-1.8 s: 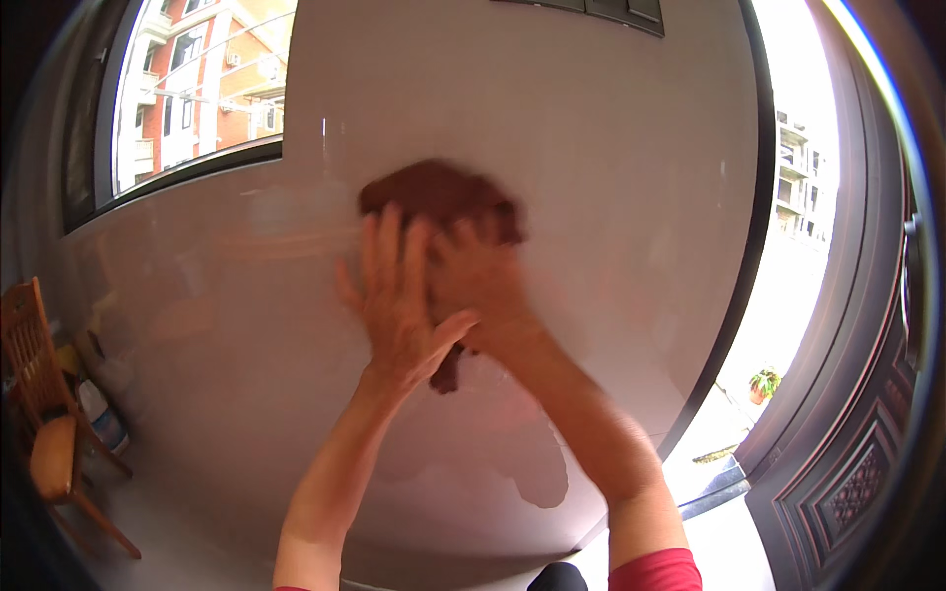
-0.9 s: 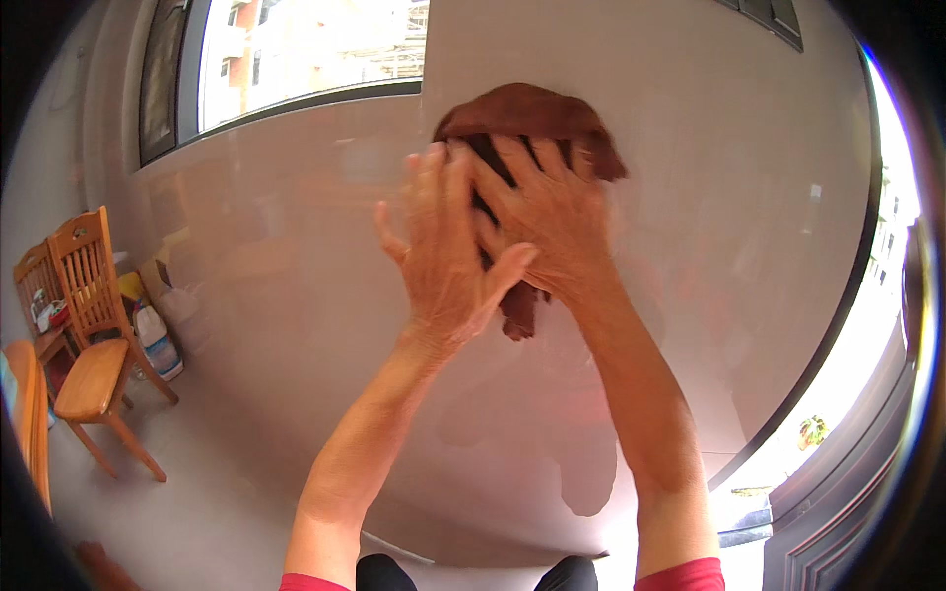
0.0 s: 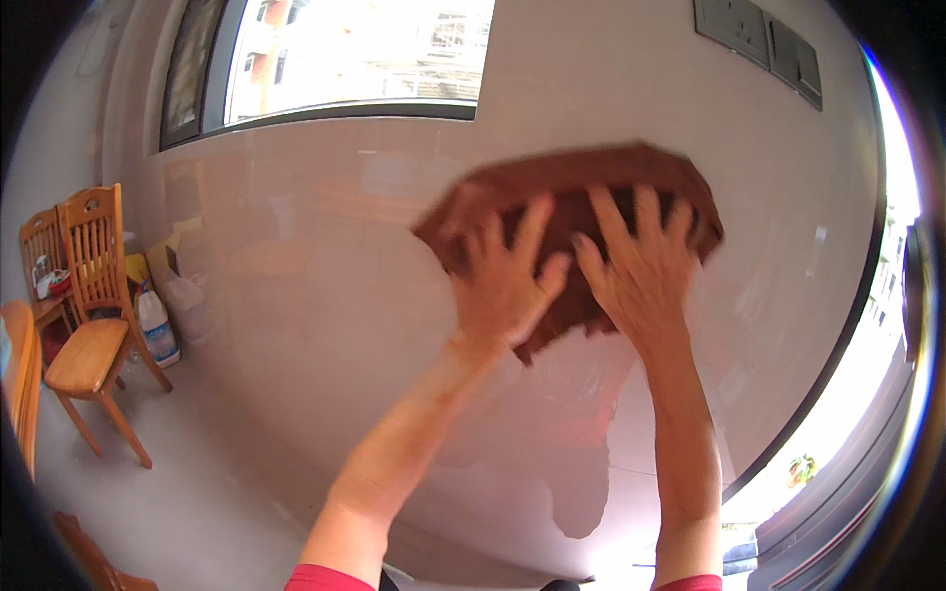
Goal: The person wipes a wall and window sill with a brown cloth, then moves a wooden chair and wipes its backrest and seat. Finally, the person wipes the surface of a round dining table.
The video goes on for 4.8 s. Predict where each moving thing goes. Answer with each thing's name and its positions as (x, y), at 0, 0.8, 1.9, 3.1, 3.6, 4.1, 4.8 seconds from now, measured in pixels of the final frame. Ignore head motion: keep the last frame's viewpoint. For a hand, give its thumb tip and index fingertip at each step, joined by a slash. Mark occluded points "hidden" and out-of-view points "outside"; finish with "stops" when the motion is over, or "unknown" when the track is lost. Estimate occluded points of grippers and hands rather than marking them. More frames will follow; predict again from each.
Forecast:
brown cloth: (573, 222) (737, 241) (695, 432) (614, 424) (526, 241) (575, 254) (658, 469)
left hand: (557, 258)/(539, 199) (720, 269)/(723, 206) (667, 462)/(696, 437) (580, 461)/(592, 427) (519, 322)/(463, 274) (560, 317)/(518, 263) (622, 493)/(651, 470)
right hand: (592, 238)/(600, 192) (736, 257)/(764, 206) (685, 452)/(724, 431) (610, 449)/(635, 425) (531, 282)/(525, 238) (578, 298)/(583, 255) (658, 481)/(694, 460)

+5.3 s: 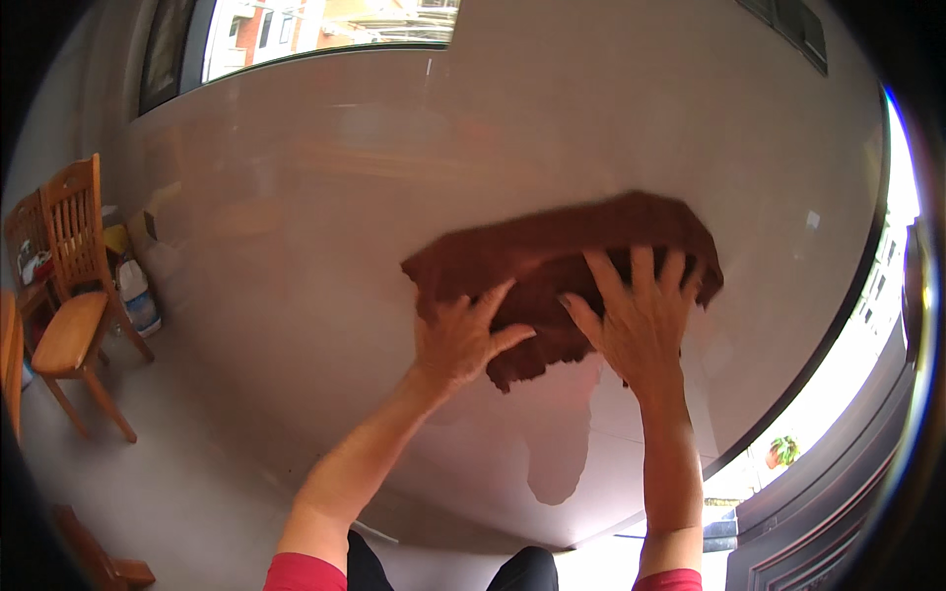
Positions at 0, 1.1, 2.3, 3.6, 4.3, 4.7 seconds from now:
brown cloth: (562, 269) (537, 411) (483, 433) (607, 444) (564, 290) (449, 199)
left hand: (522, 337)/(492, 291) (550, 459)/(517, 419) (500, 482)/(469, 446) (581, 465)/(591, 445) (555, 357)/(514, 302) (451, 266)/(407, 207)
right hand: (580, 296)/(595, 249) (551, 417)/(544, 398) (487, 443)/(466, 429) (608, 453)/(643, 436) (556, 311)/(574, 264) (442, 204)/(450, 151)

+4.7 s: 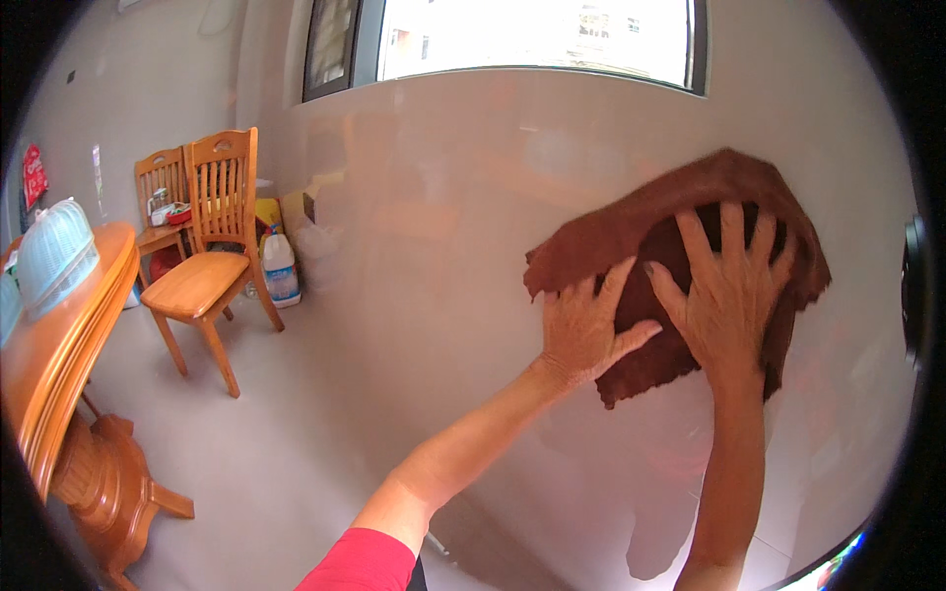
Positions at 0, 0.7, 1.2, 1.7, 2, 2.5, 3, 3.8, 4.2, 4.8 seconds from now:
brown cloth: (673, 259) (481, 165) (590, 392) (485, 215) (433, 206) (482, 388) (497, 340) (445, 261) (399, 291) (481, 272)
left hand: (655, 326)/(625, 257) (472, 216)/(440, 186) (566, 441)/(561, 394) (479, 269)/(456, 225) (423, 256)/(402, 229) (467, 415)/(450, 389) (524, 355)/(486, 329) (444, 252)/(420, 231) (411, 282)/(387, 267) (501, 272)/(486, 256)
right hand: (669, 263)/(687, 212) (461, 182)/(456, 145) (569, 404)/(578, 372) (472, 224)/(465, 190) (412, 229)/(399, 202) (475, 400)/(465, 381) (502, 351)/(495, 322) (528, 353)/(518, 330) (527, 353)/(517, 327) (519, 364)/(511, 352)

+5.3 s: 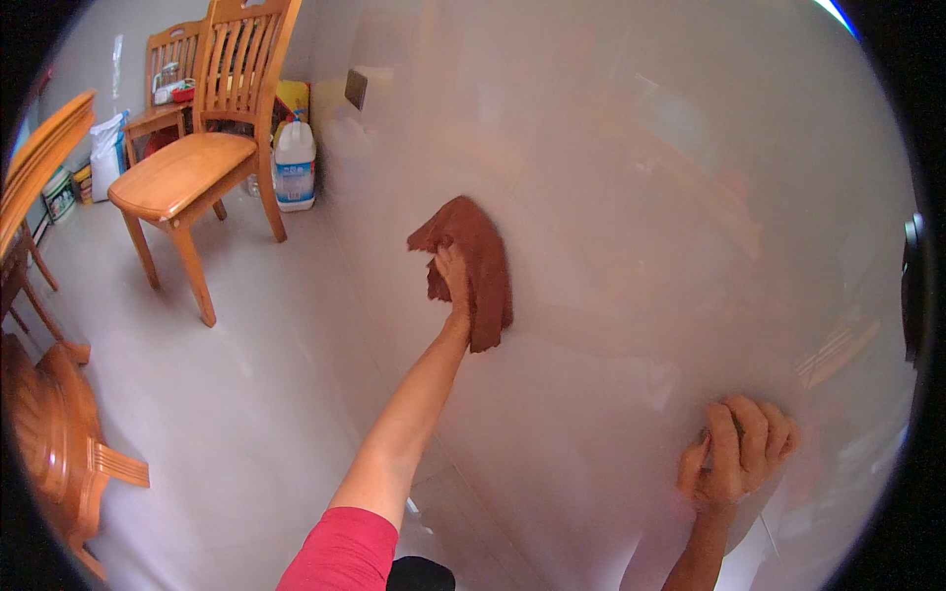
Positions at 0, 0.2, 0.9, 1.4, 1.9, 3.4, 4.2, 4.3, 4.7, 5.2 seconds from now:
brown cloth: (469, 263) (446, 326) (491, 356) (478, 345) (464, 468) (550, 570) (496, 487) (537, 523) (622, 573) (617, 582)
left hand: (484, 256)/(472, 243) (460, 325)/(451, 315) (544, 355)/(535, 337) (503, 350)/(495, 334) (466, 440)/(461, 433) (566, 558)/(557, 560) (517, 460)/(515, 467) (564, 518)/(560, 522) outside outside
right hand: (713, 437)/(720, 413) (708, 439)/(719, 412) (705, 433)/(713, 411) (711, 440)/(722, 413) (706, 430)/(713, 408) outside outside outside outside outside

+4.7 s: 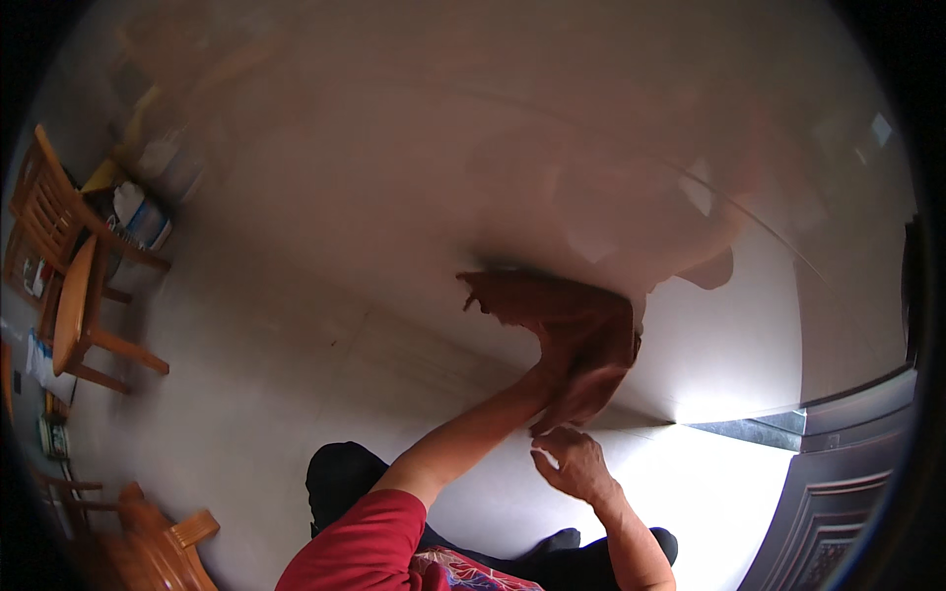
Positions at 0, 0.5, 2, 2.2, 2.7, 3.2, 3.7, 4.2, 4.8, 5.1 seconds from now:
brown cloth: (569, 328) (539, 344) (653, 398) (607, 401) (581, 377) (643, 364) (711, 404) (563, 383) (583, 376) (682, 397)
left hand: (599, 358)/(597, 350) (515, 390)/(548, 371) (468, 256)/(433, 207) (469, 258)/(433, 207) unknown
right hand: (543, 451)/(541, 445) (617, 391)/(614, 363) (680, 413)/(671, 411) (620, 391)/(610, 381) (590, 372)/(600, 367) (594, 358)/(625, 358) (707, 396)/(720, 402) (581, 376)/(586, 368) (611, 370)/(606, 362) (668, 385)/(689, 391)

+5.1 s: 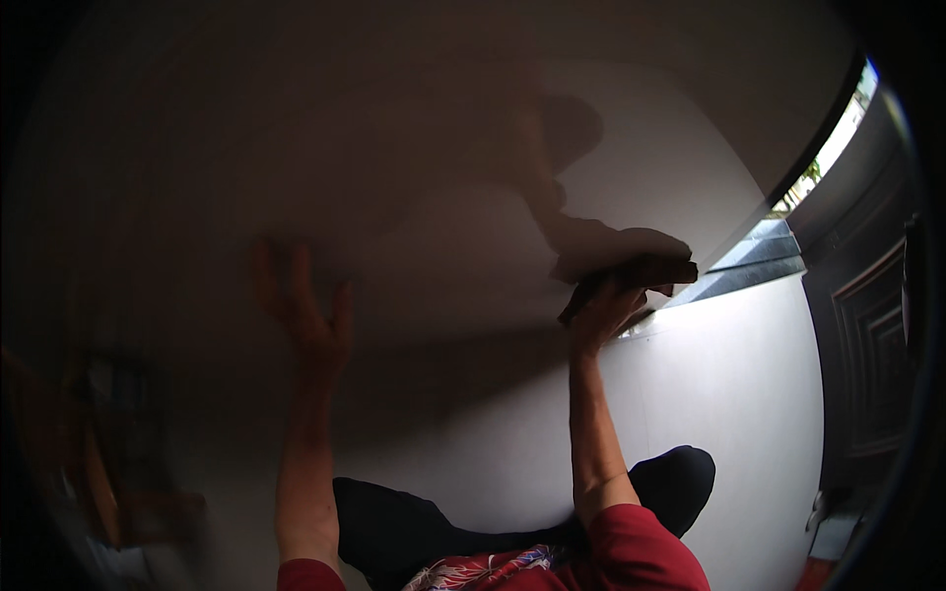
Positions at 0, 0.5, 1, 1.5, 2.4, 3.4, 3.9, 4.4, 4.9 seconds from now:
brown cloth: (628, 282) (418, 337) (337, 299) (135, 271) (89, 224) (26, 199) hidden hidden hidden
left hand: (342, 287)/(292, 250) (303, 307)/(277, 281) (229, 297)/(224, 292) (135, 322)/(150, 305) (107, 184)/(75, 183) unknown
right hand: (604, 278)/(632, 272) (437, 350)/(429, 339) (344, 308)/(322, 307) (155, 307)/(120, 288) (72, 182)/(46, 166) (66, 137)/(73, 123) (46, 159)/(59, 133) (60, 216)/(76, 176) (88, 231)/(105, 222)

